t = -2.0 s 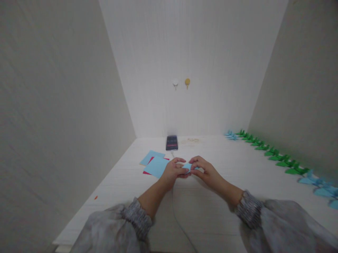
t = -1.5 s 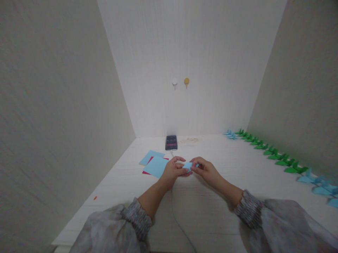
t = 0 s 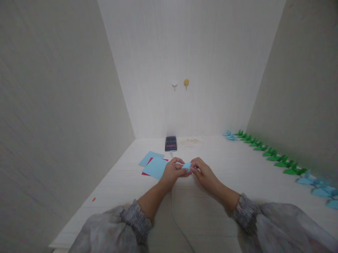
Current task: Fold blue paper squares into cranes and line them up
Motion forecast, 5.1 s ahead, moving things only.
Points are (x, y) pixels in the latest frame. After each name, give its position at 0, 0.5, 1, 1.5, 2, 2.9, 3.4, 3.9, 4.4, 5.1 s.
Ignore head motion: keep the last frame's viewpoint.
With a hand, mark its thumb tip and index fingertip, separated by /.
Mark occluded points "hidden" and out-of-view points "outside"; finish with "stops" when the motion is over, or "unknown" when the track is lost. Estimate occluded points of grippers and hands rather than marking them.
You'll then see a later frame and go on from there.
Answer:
light blue folded origami paper: (187, 167) (187, 167) (186, 168) (188, 167) (189, 167) (187, 168) (188, 170) (189, 174) (188, 171) (190, 175)
left hand: (189, 169)/(183, 164) (190, 172)/(184, 165) (188, 171)/(183, 166) (187, 172)/(182, 166) (188, 172)/(183, 166) (187, 172)/(181, 165) (189, 174)/(181, 167) (189, 177)/(181, 169) (189, 172)/(186, 171) (189, 174)/(187, 171)
right hand: (191, 168)/(192, 171) (191, 168)/(192, 171) (190, 168)/(193, 169) (190, 169)/(194, 163) (190, 171)/(193, 161) (190, 171)/(192, 160) (191, 175)/(191, 161) (192, 177)/(189, 167) (190, 173)/(190, 173) (193, 173)/(189, 173)

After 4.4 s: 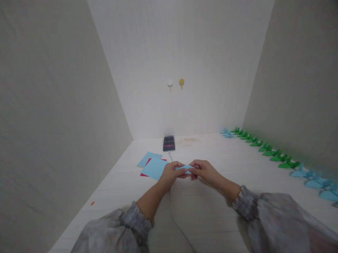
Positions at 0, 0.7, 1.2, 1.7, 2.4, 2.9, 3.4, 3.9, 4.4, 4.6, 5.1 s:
left hand: (188, 169)/(185, 168) (189, 171)/(186, 168) (186, 167)/(185, 165) (186, 165)/(185, 165) (186, 165)/(183, 165) (188, 168)/(184, 165) (188, 167)/(182, 161) (186, 164)/(186, 164) (184, 163)/(186, 164) (185, 165)/(187, 165) (187, 168)/(187, 168)

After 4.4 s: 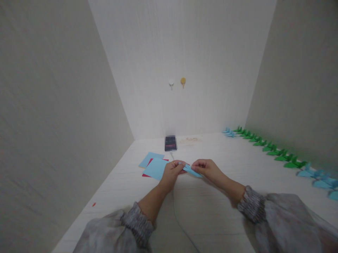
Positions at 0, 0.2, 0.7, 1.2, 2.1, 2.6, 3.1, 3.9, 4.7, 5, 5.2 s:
left hand: (186, 163)/(188, 164) (187, 165)/(188, 165) (189, 168)/(189, 168) (189, 169)/(189, 169) (188, 164)/(185, 158) (191, 168)/(187, 169) (191, 167)/(187, 168) (192, 168)/(187, 167) (191, 168)/(187, 170) stops

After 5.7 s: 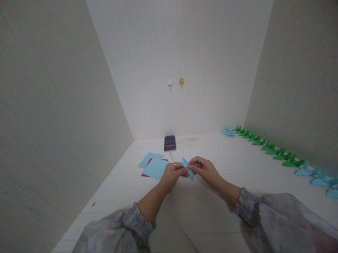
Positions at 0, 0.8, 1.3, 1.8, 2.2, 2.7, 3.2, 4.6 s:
light blue folded origami paper: (187, 168) (190, 171) (190, 172) (192, 174) (192, 176) (186, 165) stops
left hand: (189, 169)/(190, 172) (191, 172)/(191, 175) (191, 172)/(192, 174) (193, 174)/(192, 175) (195, 174)/(192, 176) (187, 165)/(184, 169) (188, 166)/(188, 167) (189, 168)/(190, 167)

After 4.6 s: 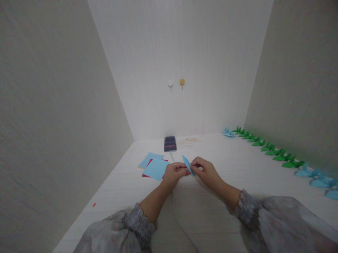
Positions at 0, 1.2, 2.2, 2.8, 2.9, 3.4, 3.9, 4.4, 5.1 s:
left hand: (189, 170)/(191, 168) (189, 171)/(188, 170) (188, 168)/(185, 168) (188, 166)/(185, 167) (188, 166)/(185, 167) (188, 166)/(183, 171) (190, 168)/(187, 167) (188, 166)/(182, 161) (187, 169)/(187, 167)
right hand: (192, 167)/(192, 169) (192, 169)/(191, 170) (190, 169)/(189, 169) (189, 169)/(189, 169) (189, 169)/(189, 168) (189, 168)/(189, 171) (189, 168)/(190, 170) (189, 166)/(191, 162) (192, 167)/(191, 168)

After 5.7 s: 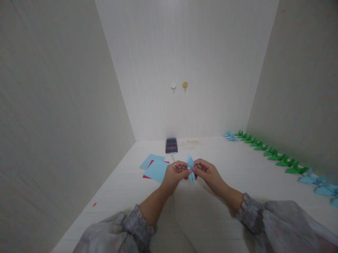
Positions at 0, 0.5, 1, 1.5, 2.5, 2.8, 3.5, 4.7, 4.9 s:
left hand: (191, 170)/(189, 167) (189, 170)/(189, 168) (189, 172)/(189, 169) (190, 173)/(191, 172) (191, 174)/(187, 166) (191, 174)/(182, 163) (191, 175)/(182, 166) (190, 172)/(189, 167) (188, 170)/(187, 166)

